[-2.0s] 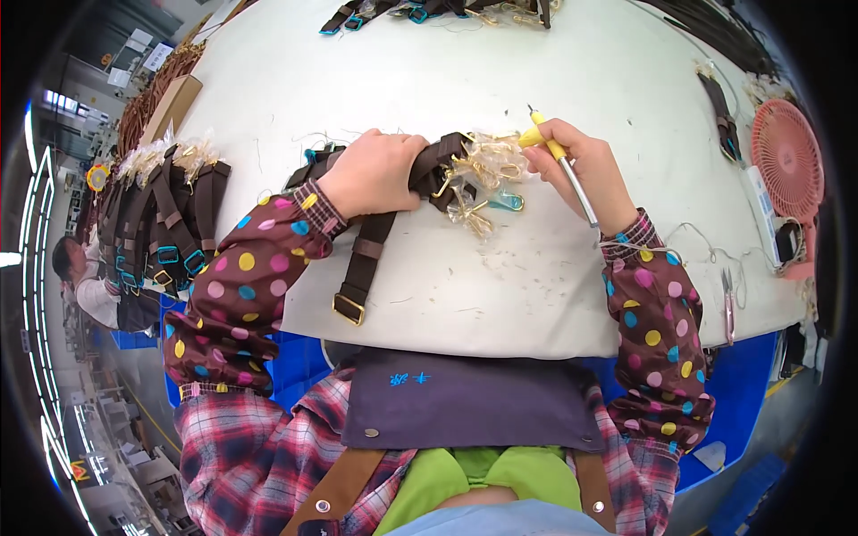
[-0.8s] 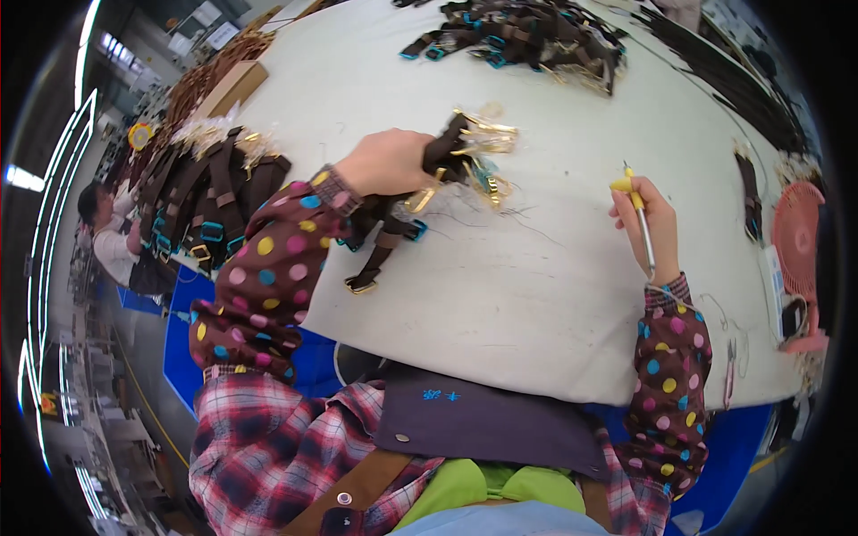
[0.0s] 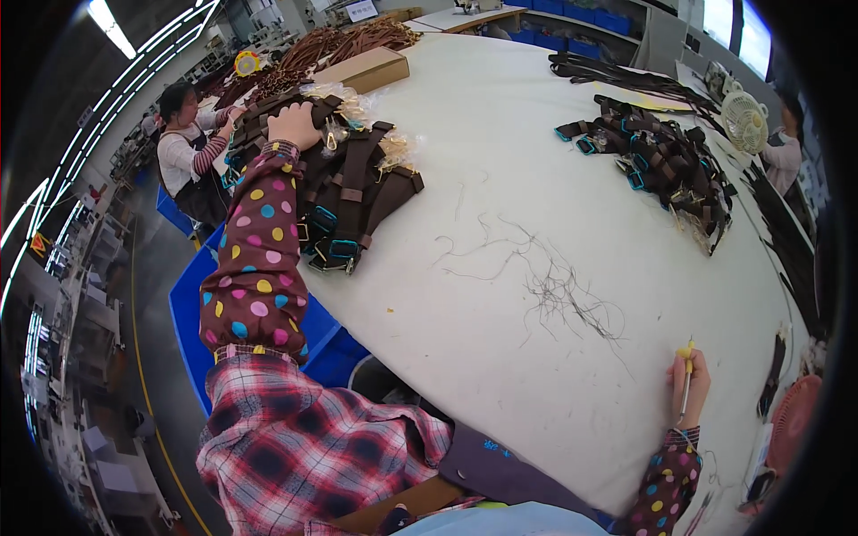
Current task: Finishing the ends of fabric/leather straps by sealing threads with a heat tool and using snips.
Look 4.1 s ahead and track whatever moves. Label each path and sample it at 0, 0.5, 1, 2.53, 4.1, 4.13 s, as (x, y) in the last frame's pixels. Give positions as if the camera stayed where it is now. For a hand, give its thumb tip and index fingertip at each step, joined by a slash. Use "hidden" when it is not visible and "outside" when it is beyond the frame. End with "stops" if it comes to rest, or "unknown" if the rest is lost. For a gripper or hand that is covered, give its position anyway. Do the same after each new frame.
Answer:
bundle of brown straps with gold clasps: (298, 118) (295, 137) (295, 137) hidden hidden hidden
yellow and silver heat pen: (686, 379) (686, 379) (684, 388) (704, 403) (732, 383) (733, 385)
left hand: (315, 131)/(304, 104) (374, 135)/(374, 91) (520, 204)/(516, 186) (706, 388)/(705, 396) (741, 366)/(740, 373) (744, 369)/(743, 375)
right hand: (679, 354)/(677, 357) (680, 353)/(678, 353) (676, 358)/(675, 357) (732, 404)/(723, 359) (724, 416)/(739, 399) (720, 414)/(731, 398)

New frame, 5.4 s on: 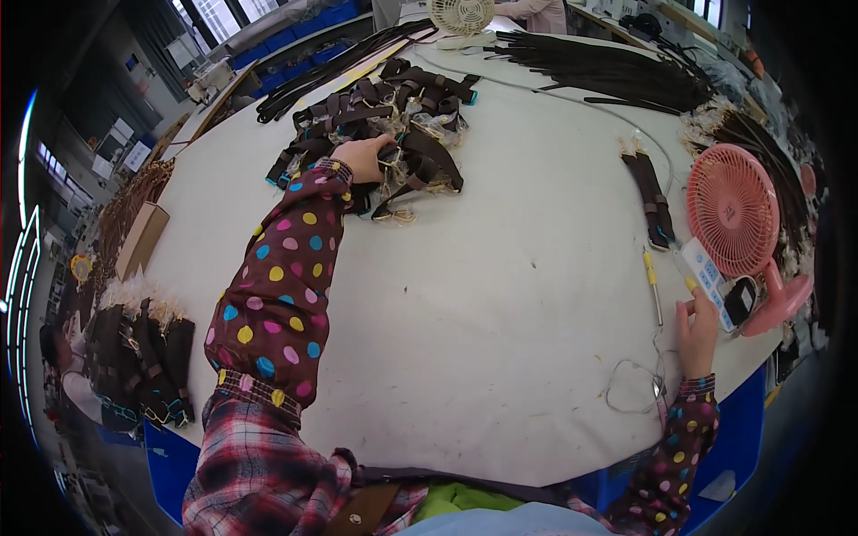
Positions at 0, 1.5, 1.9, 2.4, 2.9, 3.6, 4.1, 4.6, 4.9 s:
tangled heap of brown straps: (382, 137) (387, 187) (398, 247) (428, 300) (404, 315) (361, 327) (352, 293) (370, 245) (324, 274)
left hand: (385, 179)/(393, 145) (394, 156)/(381, 127) (436, 280)/(441, 252) (382, 117)/(369, 100) (365, 252)/(361, 251) (442, 472)/(431, 410) (386, 388)/(384, 334) (412, 335)/(398, 296) (400, 365)/(396, 328)
right hand: (681, 306)/(692, 288) (607, 315)/(608, 312) (609, 317)/(611, 313) (574, 361)/(588, 305) (480, 220)/(479, 172) (563, 352)/(542, 252) (478, 313)/(482, 244) (550, 261)/(563, 221) (693, 356)/(706, 331)

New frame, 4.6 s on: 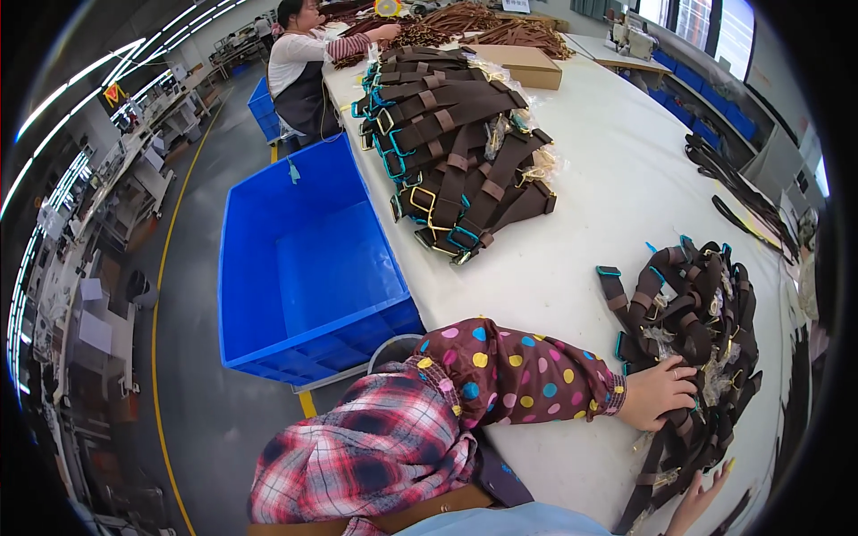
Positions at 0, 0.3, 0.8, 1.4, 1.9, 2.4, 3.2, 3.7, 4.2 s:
pink thread snips: outside outside outside outside outside (683, 518) (653, 464) (675, 446) (672, 443)
brown strap with teal buckles and gold clasps: hidden hidden (654, 439) (647, 395) (633, 428) (616, 431) (611, 434) stops
left hand: (659, 424)/(690, 403) (641, 431)/(681, 419) (648, 394)/(682, 389) (599, 357)/(620, 340) (627, 418)/(651, 415) (612, 437)/(640, 417) (622, 421)/(629, 416) (620, 431)/(636, 431) (623, 434)/(634, 431)

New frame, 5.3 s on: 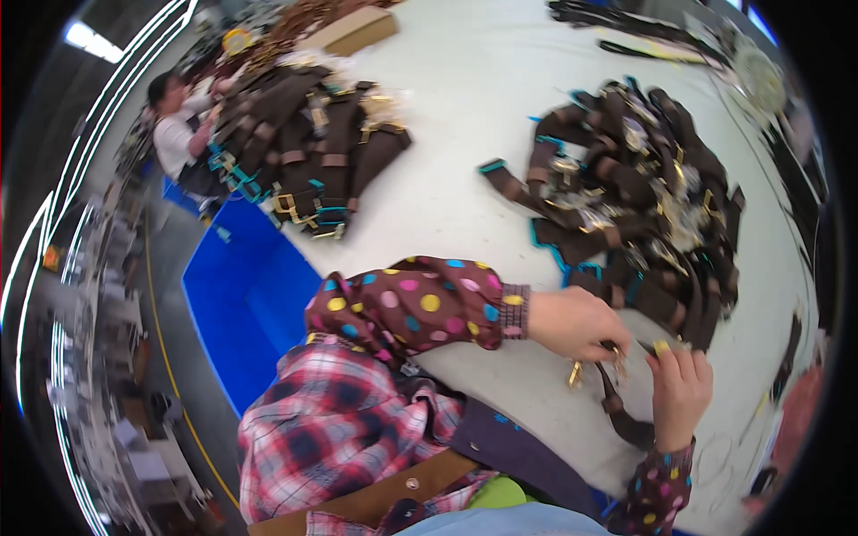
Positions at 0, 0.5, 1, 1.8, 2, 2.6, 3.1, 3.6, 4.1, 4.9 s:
pink thread snips: (654, 351) (646, 343) (628, 353) (628, 348) (641, 349) (559, 431) (703, 390) (688, 336) (707, 354) (669, 343)
brown strap with teal buckles and gold clasps: (606, 375) (593, 388) (584, 373) (580, 365) (569, 349) (568, 366) (537, 311) (549, 379) stops
brown strap with teal buckles and gold clasps: hidden hidden hidden hidden hidden hidden hidden (660, 243) (600, 295) (583, 337)
left hand: (604, 359)/(613, 353) (583, 372)/(595, 369) (551, 365)/(586, 373) (546, 378)/(578, 385) (548, 347)/(591, 325) (587, 348)/(590, 375) (532, 339)/(577, 326) (654, 239)/(680, 235) (566, 292)/(607, 289) (564, 350)/(609, 329)
right hand: (652, 362)/(663, 355) (641, 351)/(654, 344) (628, 365)/(639, 359) (626, 358)/(638, 353) (626, 362)/(650, 348) (568, 417)/(595, 398) (695, 387)/(714, 370) (667, 347)/(705, 325) (700, 358)/(725, 341) (662, 355)/(681, 350)

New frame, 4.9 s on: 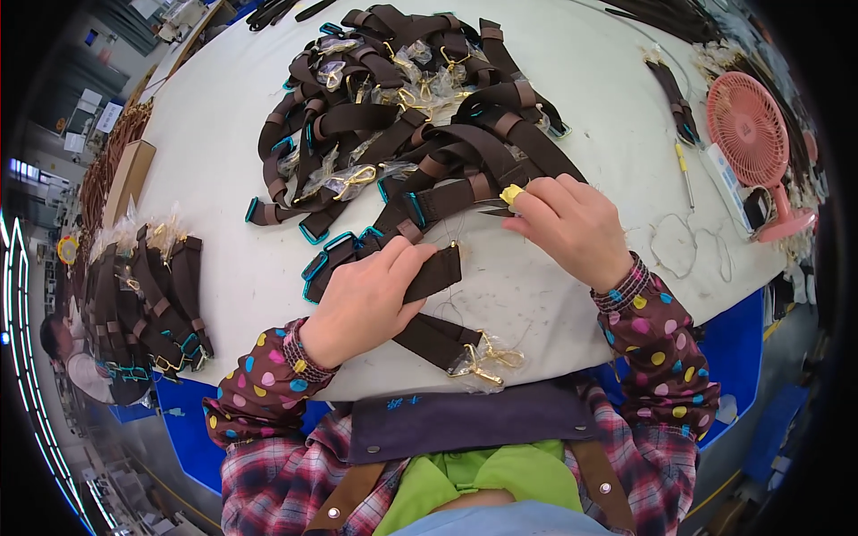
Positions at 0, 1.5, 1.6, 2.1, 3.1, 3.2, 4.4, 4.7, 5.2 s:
pink thread snips: (507, 208) (514, 208) (515, 207) (600, 167) (518, 208) (514, 208) (483, 199) (493, 202) (638, 204)
brown strap with teal buckles and gold clasps: (416, 275) (309, 311) (280, 298) (386, 215) (445, 283) (443, 283) (384, 356) (386, 356) (494, 251)
left hand: (413, 298)/(431, 249) (319, 315)/(318, 289) (291, 302)/(283, 277) (374, 225)/(383, 199) (449, 274)/(464, 260) (450, 274)/(465, 259) (408, 344)/(414, 318) (409, 342)/(414, 320) (469, 244)/(511, 217)
right hand: (513, 222)/(524, 203) (507, 225)/(522, 203) (509, 223)/(525, 202) (574, 173)/(592, 161) (521, 227)/(533, 206) (517, 226)/(528, 206) (488, 220)/(502, 203) (500, 221)/(516, 206) (616, 204)/(641, 195)

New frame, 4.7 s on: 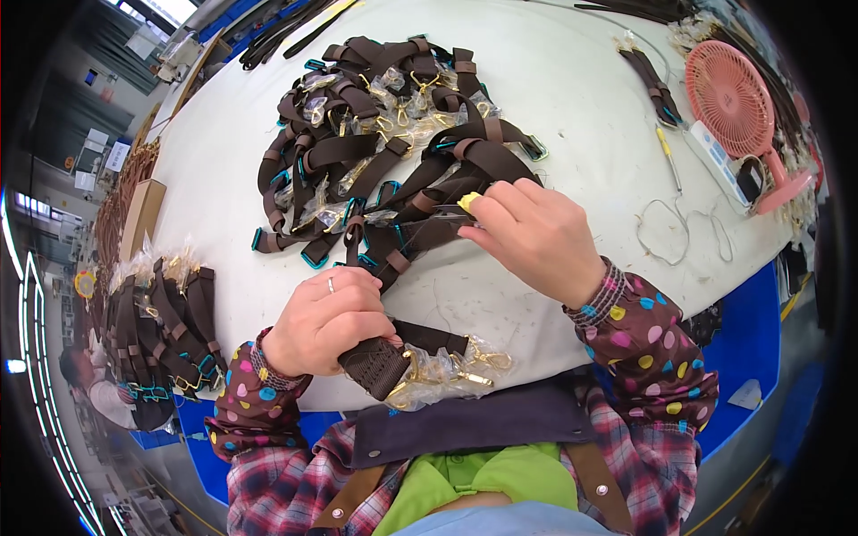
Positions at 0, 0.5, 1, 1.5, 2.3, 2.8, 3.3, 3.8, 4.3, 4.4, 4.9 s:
pink thread snips: (465, 213) (618, 198) (604, 222) (591, 230) (592, 212) (574, 231) (572, 218) (527, 236) (511, 239) (523, 232) (584, 203)
brown strap with teal buckles and gold clasps: (369, 359) (469, 259) (486, 285) (304, 214) (430, 336) stops
brown strap with teal buckles and gold clasps: hidden hidden (500, 204) (500, 204) (517, 196) (475, 343) (404, 312) stops
brown strap with teal buckles and gold clasps: hidden hidden hidden hidden hidden (462, 187) (467, 196) (453, 292) (459, 306) (453, 314) (274, 154)
left hand: (394, 347)/(392, 326) (445, 255)/(482, 226) (474, 267)/(490, 256) (302, 220)/(297, 198) (520, 237)/(538, 193) (467, 311)/(513, 301) (443, 208)/(467, 172) (437, 284)/(468, 260) (441, 294)/(469, 271) (436, 294)/(458, 271) (308, 184)/(325, 127)
right hand: (476, 231)/(485, 215) (595, 201)/(620, 188) (591, 230)/(611, 211) (580, 240)/(597, 224) (581, 221)/(599, 206) (568, 236)/(584, 215) (563, 228)/(579, 210) (536, 251)/(548, 234) (523, 254)/(529, 244) (533, 247)/(538, 236) (574, 213)/(594, 196)

